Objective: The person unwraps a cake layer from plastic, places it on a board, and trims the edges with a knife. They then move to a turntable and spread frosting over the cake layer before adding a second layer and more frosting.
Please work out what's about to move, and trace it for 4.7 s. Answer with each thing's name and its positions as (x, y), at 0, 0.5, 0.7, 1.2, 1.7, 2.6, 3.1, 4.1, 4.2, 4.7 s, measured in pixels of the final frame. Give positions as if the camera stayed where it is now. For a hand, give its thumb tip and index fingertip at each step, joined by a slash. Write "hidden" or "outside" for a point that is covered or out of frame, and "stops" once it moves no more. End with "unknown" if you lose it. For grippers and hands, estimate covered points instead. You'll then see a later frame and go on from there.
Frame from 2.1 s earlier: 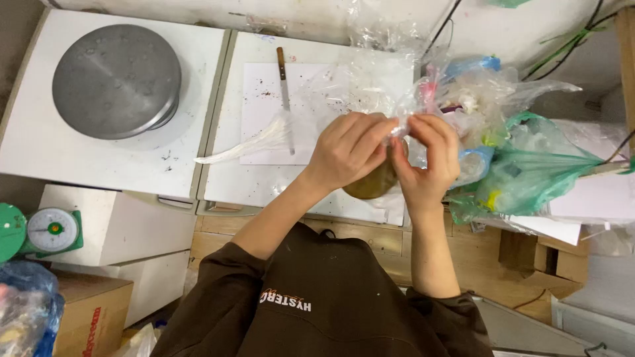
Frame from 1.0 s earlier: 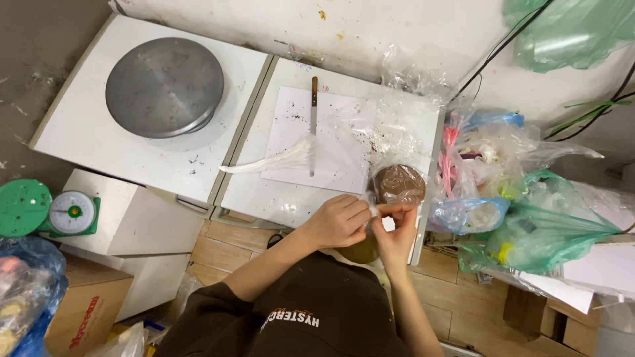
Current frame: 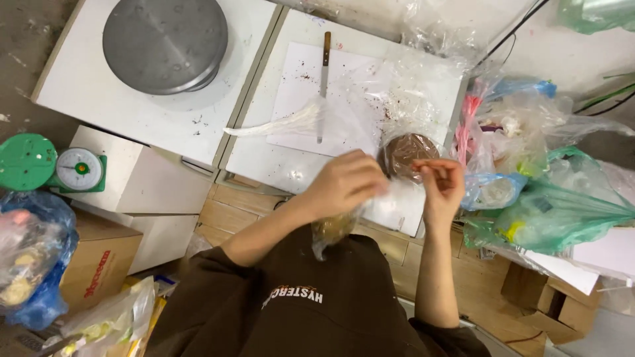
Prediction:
yellow-green cake layer: (334, 224) (351, 168) (347, 175) (323, 194) (339, 178) (329, 164) (344, 133) stops
clear plastic cake bag: (342, 213) (354, 136) (352, 138) (347, 158) (382, 131) (355, 113) (340, 148) (323, 169) (324, 171) (335, 179)
piping bag with white cream: (286, 121) (286, 121) (286, 121) (286, 121) (286, 121) (286, 121) (286, 121) (266, 134) (265, 130) (267, 56)
left hand: (387, 193)/(384, 188) (351, 122)/(357, 115) (352, 121)/(358, 114) (369, 139)/(351, 139) (348, 175)/(339, 146) (308, 91)/(315, 83) (317, 166)/(301, 135) (264, 158)/(264, 152) (254, 152)/(256, 138) (256, 112)/(260, 86)
right hand: (424, 169)/(431, 164) (395, 356)/(384, 338) outside/(376, 351) (363, 186)/(380, 158) (404, 96)/(403, 103) (412, 98)/(407, 98) (337, 197)/(354, 168) (366, 191)/(369, 177) (374, 190)/(377, 177) (388, 196)/(389, 183)

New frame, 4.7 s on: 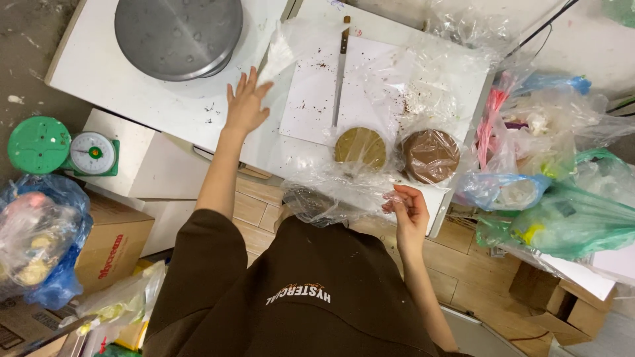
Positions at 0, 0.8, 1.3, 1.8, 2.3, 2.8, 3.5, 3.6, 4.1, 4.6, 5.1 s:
yellow-green cake layer: (360, 151) (351, 162) (336, 163) (299, 185) (287, 169) (288, 169) (287, 156) (298, 161) (344, 171) (357, 150) (357, 150)
clear plastic cake bag: (342, 183) (312, 192) (297, 201) (380, 120) (469, 129) (439, 108) stops
long knife with wooden handle: (340, 71) (340, 71) (340, 71) (340, 71) (340, 71) (363, 111) (351, 67) (356, 46) (325, 191) (368, 205) (379, 184)
piping bag with white cream: (278, 55) (279, 88) stops
left hand: (265, 109)/(270, 83) (339, 177)/(330, 148) (329, 163)/(320, 153) (291, 186)/(292, 164) (282, 171)/(285, 150) (281, 174)/(284, 155) (281, 158)/(276, 142) (293, 162)/(289, 145) (340, 168)/(340, 149) (373, 175)/(377, 148) (374, 157)/(377, 133)
right hand: (396, 201)/(397, 188) (381, 184)/(382, 174) (366, 166)/(366, 164) (431, 100)/(441, 104) (463, 170)/(481, 173) (358, 104)/(371, 93) (356, 83)/(359, 78) (369, 75)/(372, 70) (351, 261)/(361, 239) (366, 238)/(366, 232) (367, 214)/(367, 209)

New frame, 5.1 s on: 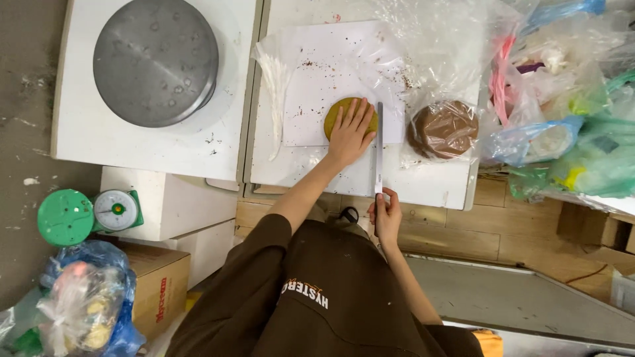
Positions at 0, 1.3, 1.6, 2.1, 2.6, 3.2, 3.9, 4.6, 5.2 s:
long knife with wooden handle: (379, 169) (350, 170) (338, 142) (352, 218) (404, 156) (401, 143) (375, 127) (356, 120) (356, 120)
piping bag with white cream: (273, 89) (273, 89) (273, 89) (273, 89) (273, 89) (273, 89) (273, 89) (208, 134) (352, 113)
left hand: (374, 131)/(371, 104) (383, 134)/(379, 108) (386, 136)/(379, 108) (371, 153)/(386, 114) (334, 171)/(333, 140) (284, 190)/(271, 168) (206, 179)/(209, 172) (256, 186)/(254, 163) (316, 190)/(321, 171)
right hand: (379, 194)/(378, 189) (357, 186)/(357, 184) (346, 164)/(347, 160) (378, 244)/(375, 241) (405, 199)/(412, 184) (406, 187)/(412, 172) (346, 176)/(349, 166) (245, 177)/(249, 166) (340, 141)/(340, 127)

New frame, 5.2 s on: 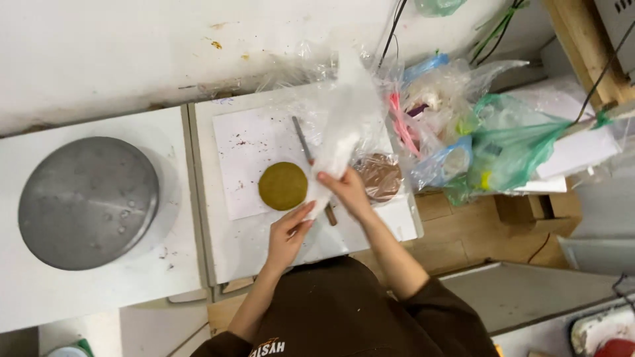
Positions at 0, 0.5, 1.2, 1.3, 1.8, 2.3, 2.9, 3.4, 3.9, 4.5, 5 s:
yellow-green cake layer: (283, 185) (283, 185) (283, 185) (283, 185) (281, 174) (166, 169) (134, 150) stops
clear plastic cake bag: (342, 104) (342, 104) (342, 104) (342, 104) (342, 104) (342, 104) (342, 104) (342, 104) (342, 104) (322, 119) (307, 143)
long knife with wooden handle: (313, 167) (313, 167) (313, 167) (313, 167) (346, 178) (250, 178) stops
piping bag with white cream: (337, 149) (514, 132) (335, 157) (342, 155) (370, 159) (242, 140) (291, 204) (251, 152) stops
white square cake board: (273, 159) (273, 159) (273, 159) (273, 159) (271, 135) (152, 140) (126, 118) stops
crumb-covered clear plastic wrap: (376, 124) (376, 124) (376, 124) (376, 124) (376, 124) (376, 124) (376, 124) (359, 152) (299, 176) (314, 149) (306, 155)
crumpled clear plastic wrap: (303, 69) (303, 69) (303, 69) (303, 69) (303, 69) (303, 69) (303, 69) (303, 69) (303, 69) (303, 69) (349, 51)
left hand: (311, 223)/(311, 205) (167, 202)/(154, 209) (259, 177)/(245, 173) (255, 177)/(243, 175) (219, 199)/(213, 189) (124, 207)/(121, 200) (124, 251)/(96, 247) (289, 256)/(290, 242) (264, 187)/(267, 184) (317, 159)/(302, 139) (320, 187)/(311, 157)
right hand: (323, 177)/(319, 166) (516, 137)/(504, 137) (343, 184)/(345, 171) (348, 180)/(349, 172) (353, 189)/(352, 181) (249, 166)/(249, 157) (312, 225)/(325, 207) (328, 186)/(334, 166) (329, 200)/(327, 195) (324, 143)/(318, 135) (355, 99)/(347, 75)

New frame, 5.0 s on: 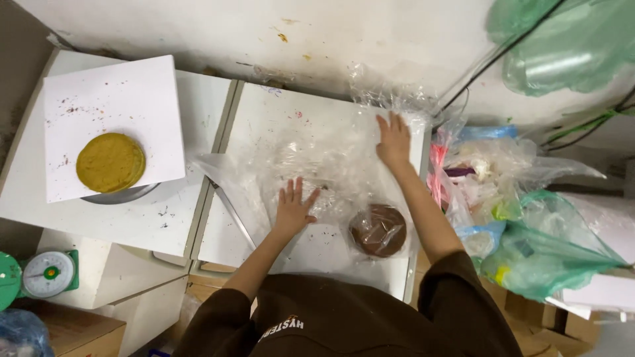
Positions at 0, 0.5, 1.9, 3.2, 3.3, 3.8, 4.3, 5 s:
clear plastic cake bag: (322, 169) (321, 155) (345, 183) (311, 170) (302, 174) (296, 167) (303, 176) (386, 120)
crumb-covered clear plastic wrap: (313, 183) (317, 170) (345, 183) (311, 170) (302, 174) (296, 167) (305, 184) (386, 120)
crumpled clear plastic wrap: (389, 94) (362, 73) (342, 185) (310, 171) (301, 175) (295, 168) (302, 178) (385, 120)
left hand: (316, 220)/(316, 188) (308, 199)/(320, 167) (333, 184)/(330, 170) (296, 194)/(308, 194) (298, 187)/(313, 186) (292, 162)/(295, 158) (304, 172)/(302, 164) (336, 209)/(331, 181)
right hand: (383, 142)/(380, 117) (392, 118)/(386, 107) (311, 197)/(321, 184) (312, 181)/(316, 174) (314, 181)/(312, 181) (306, 186)/(317, 173) (331, 186)/(337, 163) (393, 133)/(403, 116)

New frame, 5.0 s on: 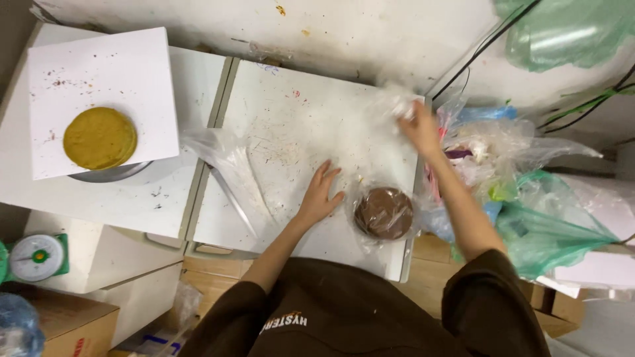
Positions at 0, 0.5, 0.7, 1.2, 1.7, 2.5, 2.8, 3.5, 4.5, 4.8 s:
yellow-green cake layer: (100, 139) (100, 139) (100, 139) (100, 139) (100, 139) (100, 139) (100, 139) (155, 150) (214, 194) (295, 212)
clear plastic cake bag: (395, 105) (417, 89) (415, 90) (408, 95) stops
long knife with wooden handle: (228, 192) (228, 192) (228, 192) (228, 192) (251, 166) (305, 155) (300, 177) (300, 177) (298, 204) (388, 223)
piping bag with white cream: (236, 171) (236, 171) (236, 171) (236, 171) (275, 158) (344, 152) (375, 187) (243, 109) (304, 131) (506, 167)
white square cake board: (102, 103) (102, 103) (102, 103) (102, 103) (102, 103) (102, 103) (102, 103) (147, 114) (215, 157) (300, 175)
round grey metal turntable: (109, 174) (109, 174) (109, 174) (109, 174) (109, 174) (109, 174) (109, 174) (166, 180) hidden hidden
plastic-wrapped chocolate cake: (384, 213) (384, 213) (384, 213) (384, 213) (382, 180) (396, 162) stops
crumb-covered clear plastic wrap: (395, 105) (417, 89) (415, 90) (408, 95) stops
crumpled clear plastic wrap: (395, 105) (417, 89) (415, 90) (408, 95) stops
left hand: (343, 196)/(338, 168) (352, 217)/(352, 184) (357, 220)/(355, 184) (330, 198)/(329, 181) (285, 191)/(272, 169) (296, 163)/(303, 143) (264, 174)/(260, 150) (87, 183)/(82, 170) (146, 189)/(154, 183) (229, 193)/(230, 183)
right hand: (400, 120)/(411, 103) (433, 87)/(432, 79) (433, 95)/(437, 85) (411, 168)/(415, 150) (371, 205)/(385, 182) (353, 170)/(358, 169) (387, 225)/(390, 215) (273, 145)/(285, 134) (326, 174)/(347, 154) (465, 189)/(514, 183)

